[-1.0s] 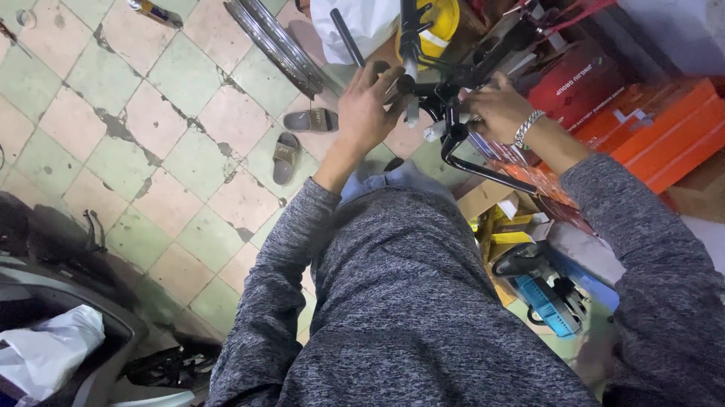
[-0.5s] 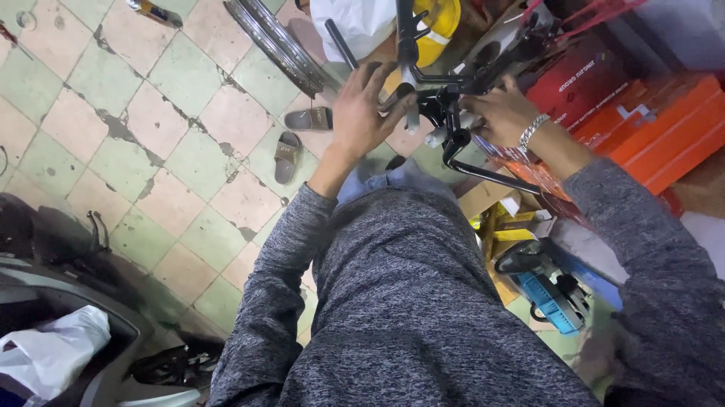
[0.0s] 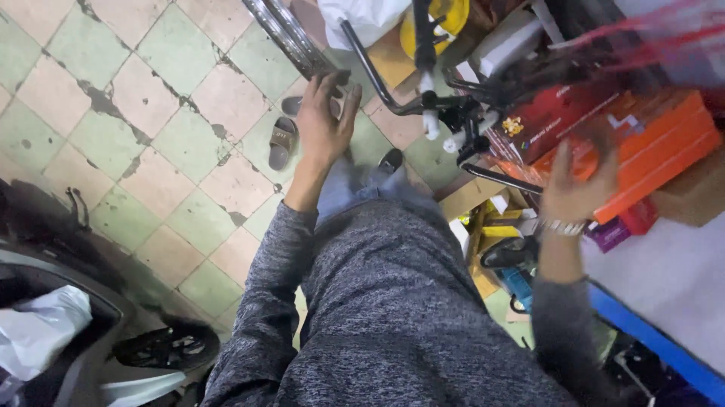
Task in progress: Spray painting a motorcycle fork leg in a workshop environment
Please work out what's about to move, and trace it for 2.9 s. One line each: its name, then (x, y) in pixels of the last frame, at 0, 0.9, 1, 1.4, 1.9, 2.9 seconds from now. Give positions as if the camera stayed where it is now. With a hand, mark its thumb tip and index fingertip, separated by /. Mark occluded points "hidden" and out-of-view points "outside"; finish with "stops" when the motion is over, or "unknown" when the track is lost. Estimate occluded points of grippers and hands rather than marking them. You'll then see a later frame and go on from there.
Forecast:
left hand: (358, 89)/(350, 76) (49, 171)/(47, 162) (12, 165)/(13, 156) outside outside outside
right hand: (562, 141)/(587, 126) outside outside outside outside outside

